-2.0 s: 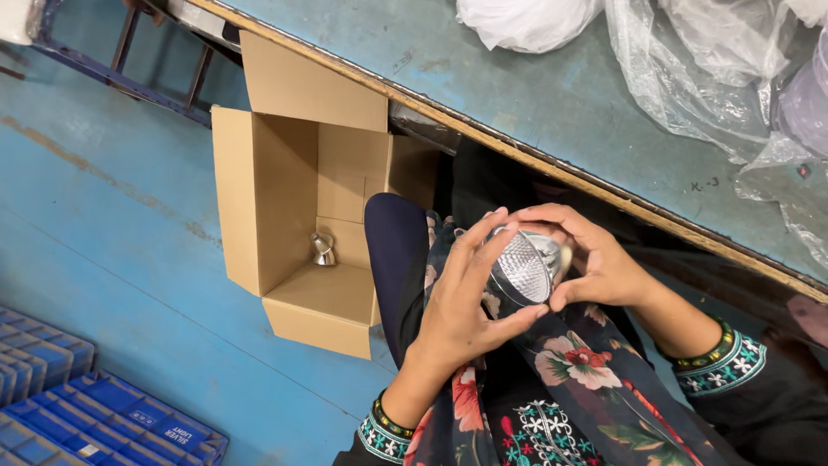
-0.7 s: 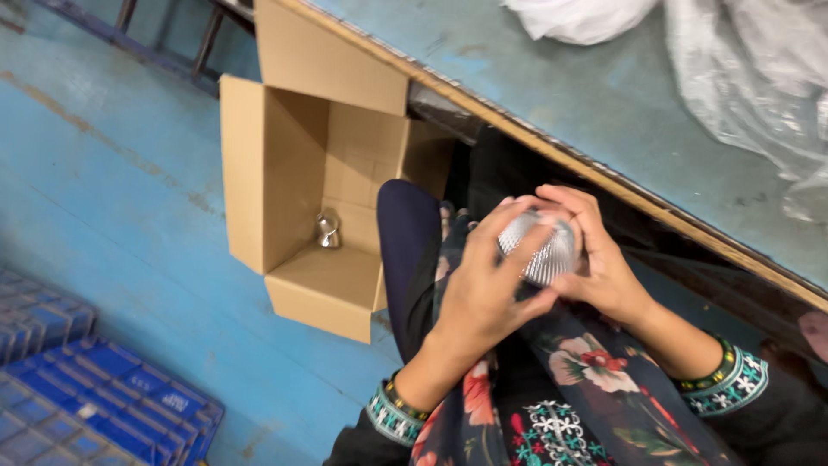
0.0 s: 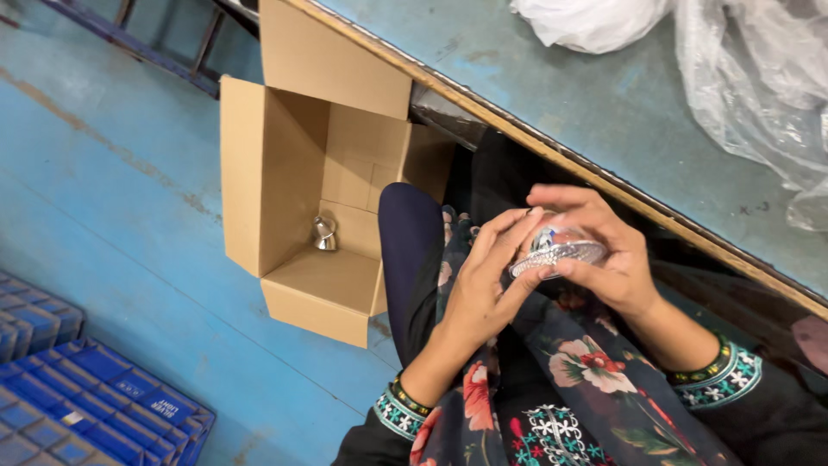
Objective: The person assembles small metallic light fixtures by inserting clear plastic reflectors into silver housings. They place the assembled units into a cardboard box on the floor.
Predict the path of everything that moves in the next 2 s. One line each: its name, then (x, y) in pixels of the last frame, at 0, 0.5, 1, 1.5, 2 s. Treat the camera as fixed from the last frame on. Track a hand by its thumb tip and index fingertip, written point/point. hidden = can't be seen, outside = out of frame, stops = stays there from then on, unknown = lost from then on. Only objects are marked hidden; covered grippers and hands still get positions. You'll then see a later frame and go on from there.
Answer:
silver reflector cup with clear lens: (556, 250) (565, 252) (549, 258) (548, 256) (455, 214)
left hand: (544, 273)/(533, 216) (558, 267)/(540, 209) (552, 273)/(544, 228) (558, 275)/(553, 231) (433, 213)/(430, 184)
right hand: (554, 264)/(551, 224) (563, 250)/(567, 236) (561, 267)/(561, 231) (565, 265)/(569, 237) (513, 210)/(517, 162)

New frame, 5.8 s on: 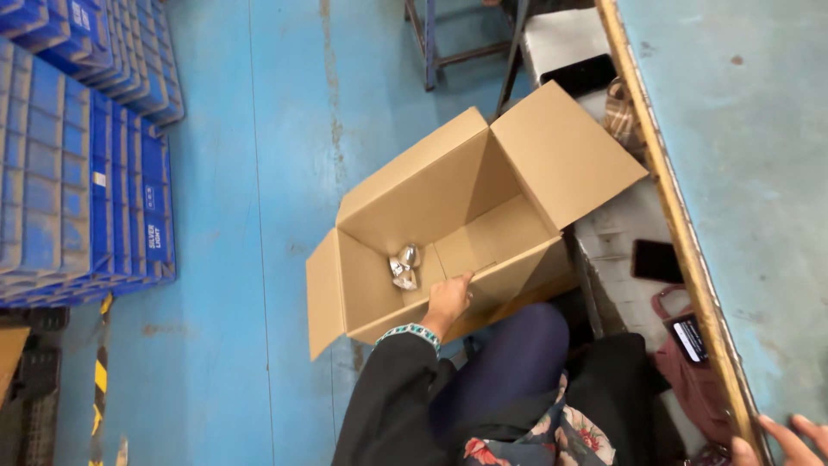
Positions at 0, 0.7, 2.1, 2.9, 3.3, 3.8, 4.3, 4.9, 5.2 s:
open cardboard box: (446, 227) (456, 222) (395, 181) (448, 187) (475, 221) (496, 221) (478, 212) (468, 205) (474, 193)
left hand: (469, 295)/(469, 280) (469, 270)/(481, 248) (507, 355)/(516, 335) (509, 315)/(520, 292) (519, 300)/(514, 278) (523, 302)/(513, 282) (526, 309)/(529, 287) (521, 321)/(524, 305) (521, 308)/(524, 290)
right hand: (743, 430)/(762, 429) (698, 424)/(735, 406) (639, 279)/(630, 281) (662, 287)/(657, 273) (640, 350)/(629, 333) (625, 353)/(615, 337) (624, 265)/(651, 264) (616, 287)/(626, 273) (621, 282)/(636, 273)

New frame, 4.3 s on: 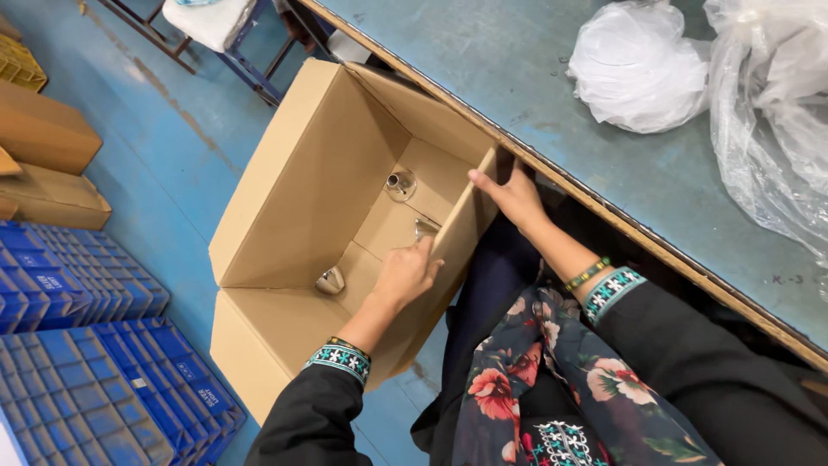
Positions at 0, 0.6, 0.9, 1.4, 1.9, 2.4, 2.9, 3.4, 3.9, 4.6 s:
open cardboard box: (360, 227) (347, 228) (342, 219) (347, 223) (357, 227) (358, 217) (373, 216) (364, 241) (365, 299) (372, 301)
left hand: (440, 262)/(429, 246) (445, 274)/(436, 261) (437, 265)/(428, 251) (438, 269)/(429, 257) (448, 261)/(439, 246) (453, 257)/(447, 241) (431, 266)/(419, 252) (408, 276)/(393, 265) (427, 297)/(413, 281) (434, 304)/(429, 292)
right hand: (478, 179)/(506, 160) (492, 196)/(497, 180) (488, 190)/(500, 175) (500, 194)/(524, 162) (521, 224)/(530, 196) (517, 231)/(517, 212) (573, 251)/(567, 240) (578, 268)/(576, 255) (583, 280)/(580, 268) (583, 292)/(584, 288)

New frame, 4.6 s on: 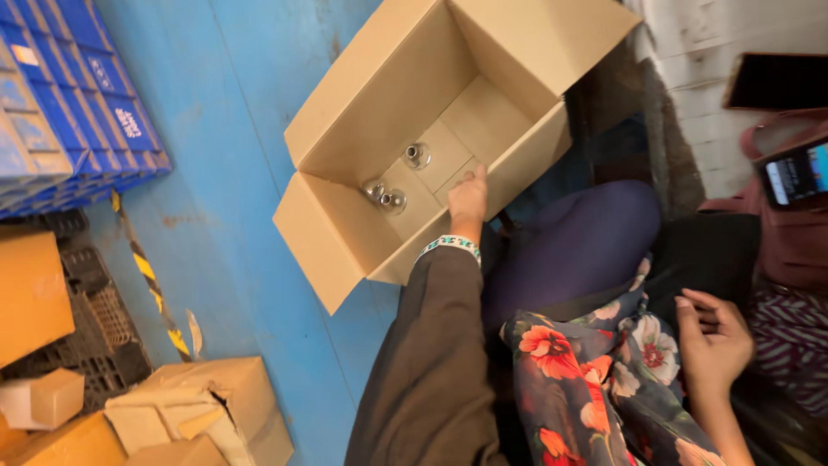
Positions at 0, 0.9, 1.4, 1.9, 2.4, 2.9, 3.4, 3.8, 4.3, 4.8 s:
open cardboard box: (427, 142) (441, 125) (544, 110) (714, 213) stops
left hand: (476, 185)/(479, 169) (465, 205)/(466, 189) (520, 205)/(530, 194) (609, 226)/(609, 194) (606, 245)/(613, 220) (561, 106)/(554, 92) outside outside outside outside
right hand: (682, 300)/(685, 296) (682, 297)/(685, 288) (673, 285)/(677, 277) (645, 286)/(667, 277) (696, 286)/(696, 283) outside outside outside outside outside

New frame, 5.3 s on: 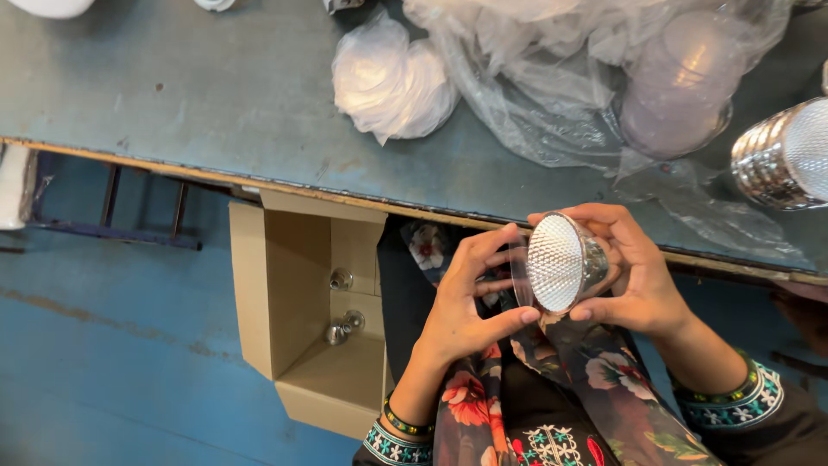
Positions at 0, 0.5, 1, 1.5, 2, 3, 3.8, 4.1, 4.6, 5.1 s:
silver reflector cup: (567, 263) (545, 281) (549, 280) (553, 277) (553, 274) (550, 270) (542, 260) (539, 265) (543, 283) (542, 287)
clear plastic lens disc: (521, 268) (520, 281) (525, 281) (531, 280) (534, 276) (533, 273) (543, 262) (539, 274) (545, 289) (542, 293)
left hand: (533, 319)/(509, 229) (537, 339)/(514, 256) (540, 334)/(522, 252) (545, 330)/(533, 250) (546, 333)/(539, 254) (548, 327)/(535, 251) (539, 309)/(509, 237) (529, 297)/(507, 241) (537, 307)/(530, 250) (539, 311)/(530, 255)
right hand: (571, 315)/(568, 210) (540, 332)/(541, 244) (548, 333)/(543, 242) (561, 317)/(552, 233) (560, 315)/(551, 234) (560, 301)/(543, 235) (549, 274)/(538, 220) (553, 286)/(543, 224) (546, 299)/(544, 276) (549, 301)/(547, 281)

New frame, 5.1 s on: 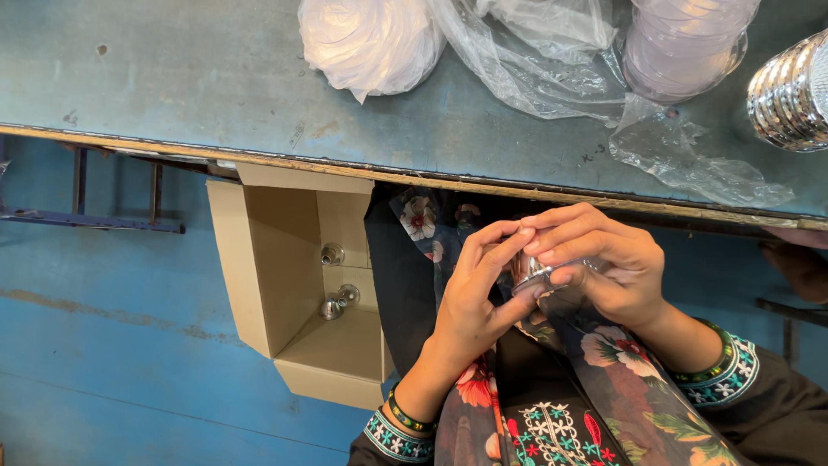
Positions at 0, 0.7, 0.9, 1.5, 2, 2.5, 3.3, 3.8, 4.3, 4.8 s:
silver reflector cup: (546, 269) (536, 250) (558, 259) (536, 268) (171, 81) (145, 73) (122, 77) stops
clear plastic lens disc: (546, 277) (539, 257) (562, 271) (538, 273) (168, 78) (142, 70) (113, 73) stops
silver reflector cup: (814, 85) (814, 85) (814, 85) (814, 85) (814, 85) (814, 85) (814, 85) (802, 96) (793, 105) outside
clear plastic lens disc: hidden hidden hidden hidden hidden hidden outside outside outside (653, 155)
left hand: (540, 289)/(529, 231) (533, 272)/(501, 215) (547, 291)/(534, 234) (531, 285)/(522, 229) (156, 79)/(185, 79) (116, 75)/(146, 87) (680, 29)/outside (694, 24)/outside (735, 20)/outside (624, 114)/(642, 39)
right hand: (552, 280)/(549, 259) (593, 236)/(580, 219) (567, 268)/(563, 239) (550, 294)/(537, 235) (561, 192)/(567, 160) (560, 192)/(557, 174) (723, 206)/(774, 182) (731, 156)/outside (727, 148)/outside outside

